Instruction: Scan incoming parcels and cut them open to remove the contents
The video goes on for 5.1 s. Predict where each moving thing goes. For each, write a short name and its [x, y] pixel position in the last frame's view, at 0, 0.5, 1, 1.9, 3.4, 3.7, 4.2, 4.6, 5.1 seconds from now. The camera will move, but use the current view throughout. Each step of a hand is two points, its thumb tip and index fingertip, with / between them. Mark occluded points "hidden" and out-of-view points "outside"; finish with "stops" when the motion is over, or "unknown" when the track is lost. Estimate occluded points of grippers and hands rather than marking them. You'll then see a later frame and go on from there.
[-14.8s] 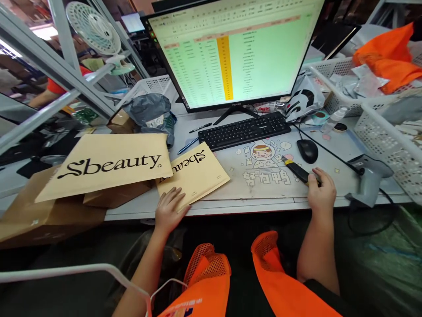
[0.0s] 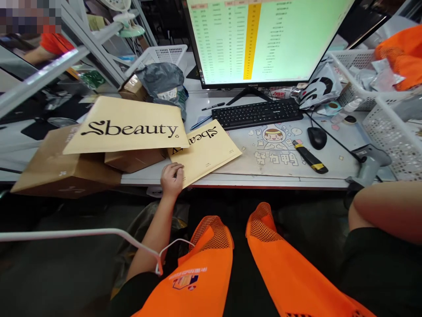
small yellow padded mailer: [206, 151] [206, 151] [206, 150] hidden [219, 160] [225, 145] [269, 112] [249, 129] [246, 128]
left hand: [180, 168]/[183, 167] [180, 168]/[182, 166] [202, 177]/[199, 162] unknown

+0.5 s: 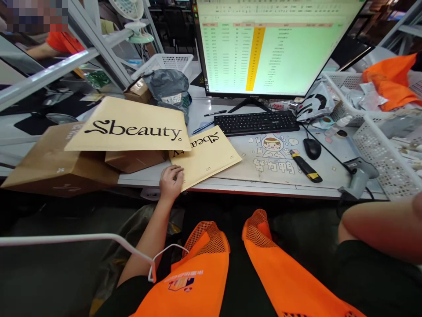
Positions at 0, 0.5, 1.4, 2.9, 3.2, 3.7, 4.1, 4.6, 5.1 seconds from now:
small yellow padded mailer: [206, 157] [206, 155] hidden [219, 165] [227, 151] [268, 122] [249, 137] [247, 136] [247, 140]
left hand: [180, 172]/[181, 170] [201, 182]/[199, 166] unknown

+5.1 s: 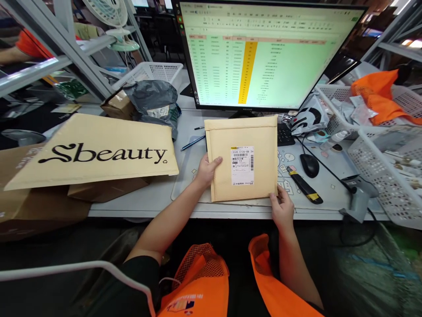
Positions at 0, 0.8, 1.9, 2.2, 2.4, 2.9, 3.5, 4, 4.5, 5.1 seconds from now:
small yellow padded mailer: [243, 158] [245, 164] [249, 195] [251, 197] [250, 195] [252, 194] [246, 195] [246, 193] stops
large yellow Sbeauty padded mailer: [102, 151] [102, 151] [30, 57] [185, 158] [193, 184] [191, 178] [148, 176] [110, 173] [54, 169] [48, 170]
left hand: [224, 157]/[221, 152] [227, 160]/[225, 154] outside [142, 154]/[145, 147] [161, 165]/[163, 162] [156, 170]/[163, 158] [96, 162]/[118, 164] unknown

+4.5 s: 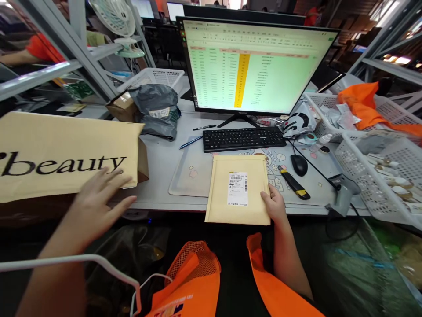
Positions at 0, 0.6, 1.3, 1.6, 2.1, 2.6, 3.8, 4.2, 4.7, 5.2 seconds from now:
small yellow padded mailer: [239, 188] [237, 187] [192, 187] [191, 188] [189, 188] [166, 178] stops
left hand: [131, 195]/[134, 173] [221, 168]/[221, 164] [179, 176]/[175, 167] [178, 176]/[174, 167] [228, 212]/[229, 201] [220, 181]/[217, 171] [226, 153]/[222, 142] unknown
right hand: [261, 191]/[260, 185] [261, 193]/[260, 187] [263, 191]/[260, 186] [260, 191]/[257, 188] [293, 163]/[298, 153] [293, 163]/[296, 155] [294, 164]/[295, 158] [294, 163]/[294, 158] [295, 163]/[300, 158] [295, 163]/[300, 158]

